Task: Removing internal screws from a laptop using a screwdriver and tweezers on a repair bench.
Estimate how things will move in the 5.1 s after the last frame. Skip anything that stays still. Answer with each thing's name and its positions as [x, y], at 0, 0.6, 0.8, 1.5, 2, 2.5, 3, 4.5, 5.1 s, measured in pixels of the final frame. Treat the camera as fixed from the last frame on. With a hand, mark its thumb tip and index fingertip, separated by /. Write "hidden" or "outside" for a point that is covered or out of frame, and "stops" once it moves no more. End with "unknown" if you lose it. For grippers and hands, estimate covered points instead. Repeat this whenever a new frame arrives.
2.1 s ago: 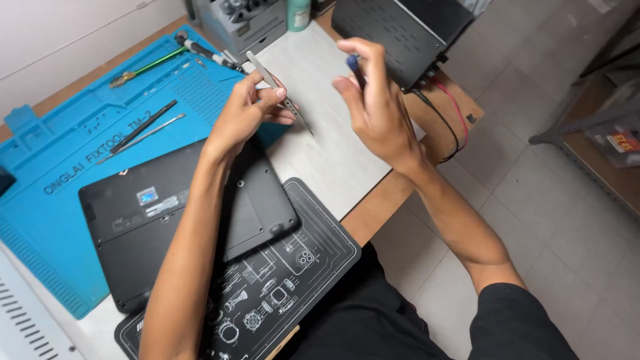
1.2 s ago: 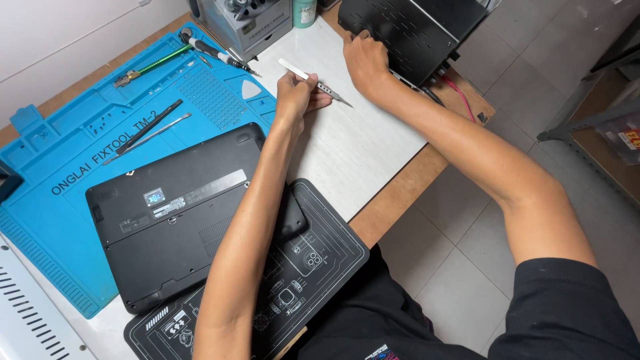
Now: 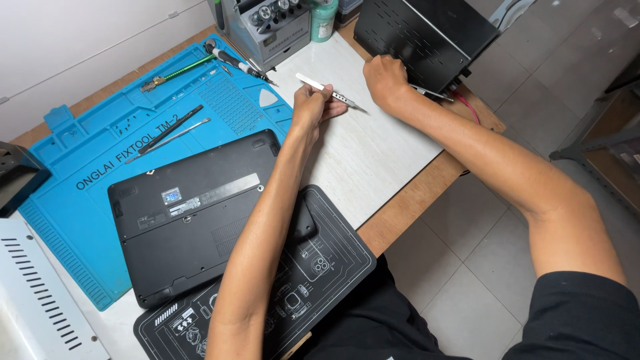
silver metal tweezers: [332, 93] [312, 82] [269, 79] [143, 121] [157, 127] [64, 138] [58, 151] [79, 165] [80, 167]
black screwdriver with blue cap: [422, 91] [346, 52] [340, 44] [349, 37] [356, 32] [246, 54] [167, 95] [76, 299] [55, 346]
small grey magnetizer block: hidden [341, 61] [325, 51] [349, 47] [346, 51] [342, 55] [339, 60] stops
left hand: [330, 88]/[324, 93] [311, 75]/[302, 84] [268, 71]/[266, 76] [142, 115]/[141, 116] [157, 121]/[155, 122] [64, 135]/[55, 135] [49, 149]/[54, 144] [79, 165]/[75, 159] [78, 167]/[75, 161]
right hand: [390, 83]/[379, 77] [344, 66]/[340, 55] [327, 62]/[329, 40] [369, 42]/[352, 34] [355, 37]/[350, 45] [227, 40]/[223, 41] [176, 87]/[164, 85] [107, 286]/[80, 277] [59, 352]/[55, 326]

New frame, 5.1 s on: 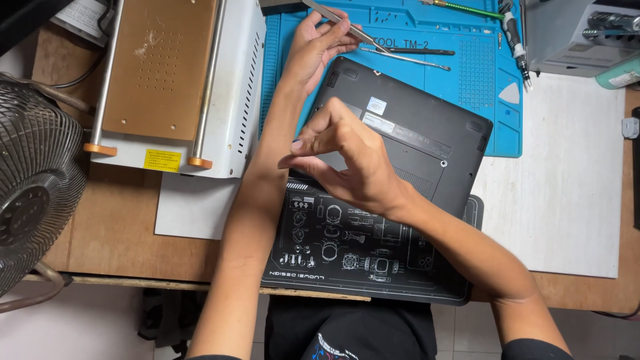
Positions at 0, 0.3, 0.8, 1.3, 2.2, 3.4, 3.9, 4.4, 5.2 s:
silver metal tweezers: [346, 27] [347, 25] [348, 24] [347, 24] [344, 22] [345, 22] [345, 22] [343, 14] [346, 2]
black screwdriver with blue cap: [293, 160] [295, 157] [299, 147] [301, 144] outside hidden hidden outside outside
left hand: [347, 26]/[346, 19] [348, 25]/[345, 19] [348, 24]/[345, 16] [347, 23]/[345, 17] [347, 22]/[344, 14] [347, 21]/[343, 15] [347, 20]/[343, 14] [344, 12]/[338, 6] [352, 1]/[344, 1]
right hand: [284, 164]/[313, 148] [281, 175]/[300, 146] [299, 157]/[287, 145] [298, 158]/[291, 140] outside unknown

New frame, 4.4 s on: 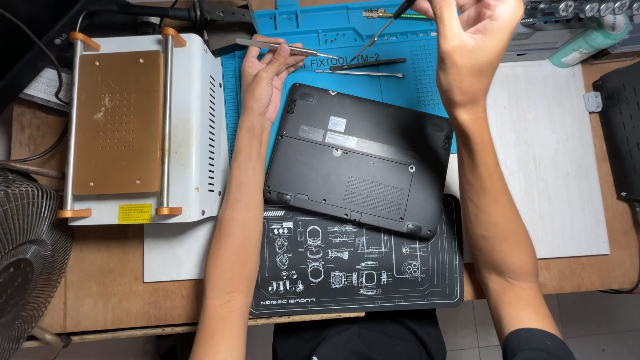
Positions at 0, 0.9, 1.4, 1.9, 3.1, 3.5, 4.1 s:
silver metal tweezers: [287, 49] [286, 39] [297, 26] [297, 28] [296, 28] [305, 48] [302, 57]
black screwdriver with blue cap: [396, 15] [512, 2] outside outside hidden [460, 43] [435, 45]
left hand: [287, 47]/[281, 42] [290, 37]/[285, 38] [302, 24]/[296, 22] [300, 26]/[297, 22] [300, 26]/[297, 24] [302, 44]/[298, 41] [296, 49]/[292, 47]

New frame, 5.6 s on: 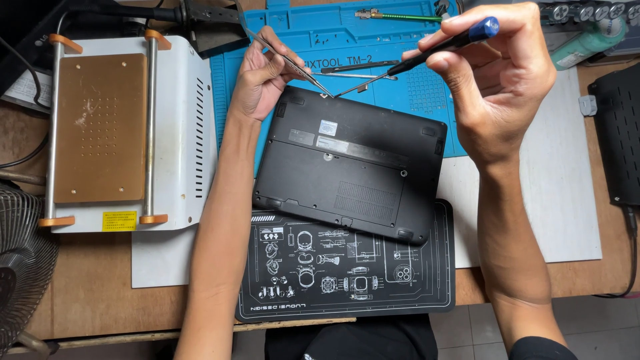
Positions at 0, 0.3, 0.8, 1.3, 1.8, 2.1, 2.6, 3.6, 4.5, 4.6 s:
silver metal tweezers: [290, 63] [289, 62] [275, 39] [264, 34] [255, 33] [255, 33] [255, 33] [258, 33] [272, 36] [274, 35]
black screwdriver with blue cap: [408, 64] [408, 66] [408, 56] [309, 44] [266, 45] [265, 41] [268, 41] [262, 40] [396, 40] [440, 52]
left hand: [285, 57]/[281, 53] [285, 57]/[281, 51] [267, 36]/[268, 30] [259, 29]/[262, 24] [253, 29]/[258, 24] [252, 30]/[258, 25] [251, 30]/[257, 25] [254, 32]/[262, 25] [266, 32]/[271, 28] [270, 32]/[273, 26]
right hand: [437, 44]/[457, 30] [428, 52]/[460, 34] [432, 36]/[458, 23] [326, 36]/[341, 14] [272, 34]/[269, 7] [266, 24]/[266, 4] [270, 16]/outside [260, 21]/[264, 5] [411, 22]/outside [466, 33]/[516, 6]

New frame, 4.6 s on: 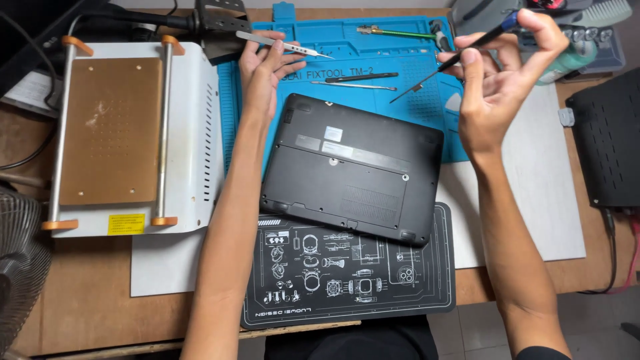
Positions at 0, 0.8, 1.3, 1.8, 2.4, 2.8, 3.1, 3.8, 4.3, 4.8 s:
black screwdriver with blue cap: [450, 62] [509, 103] [505, 97] [506, 100] [498, 91] [501, 93] stops
left hand: [281, 42]/[283, 37] [286, 43]/[282, 38] [287, 45]/[283, 39] [287, 46]/[283, 40] [288, 46]/[284, 41] [289, 47]/[283, 41] [289, 46]/[285, 41] stops
right hand: [473, 46]/[520, 23] [518, 96]/[558, 84] [507, 77]/[552, 63] [523, 91]/[536, 74] [513, 84]/[511, 72] [509, 102]/[512, 76] [509, 93]/[513, 73] [511, 84]/[519, 74] [525, 78]/[518, 61] [505, 78]/[517, 67]

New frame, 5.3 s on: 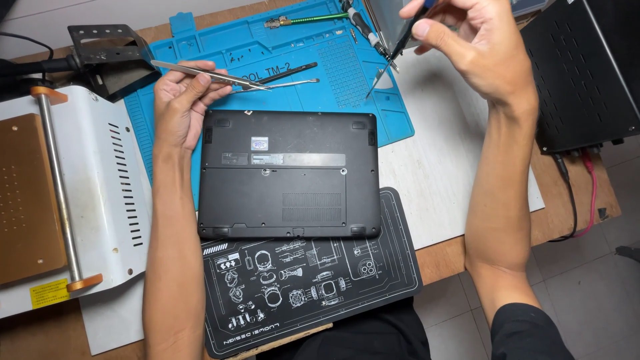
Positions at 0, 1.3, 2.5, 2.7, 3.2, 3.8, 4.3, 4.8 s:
silver metal tweezers: [210, 75] [230, 87] [189, 64] [185, 67] stops
black screwdriver with blue cap: [400, 45] [343, 55] [347, 51] [351, 48] [359, 43] [372, 59] [379, 130] [340, 158]
left hand: [209, 75]/[212, 66] [228, 88]/[228, 80] [190, 62]/[188, 57] [188, 65]/[186, 64] [197, 68]/[193, 64] [191, 65]/[189, 60] [186, 64]/[185, 59] [186, 65]/[187, 60]
right hand: [416, 25]/[409, 15] [366, 36]/[370, 23] [372, 33]/[377, 14] [375, 29]/[379, 15] [388, 18]/[393, 7] [385, 41]/[387, 25] [384, 130]/[382, 114] [359, 158]/[347, 143]

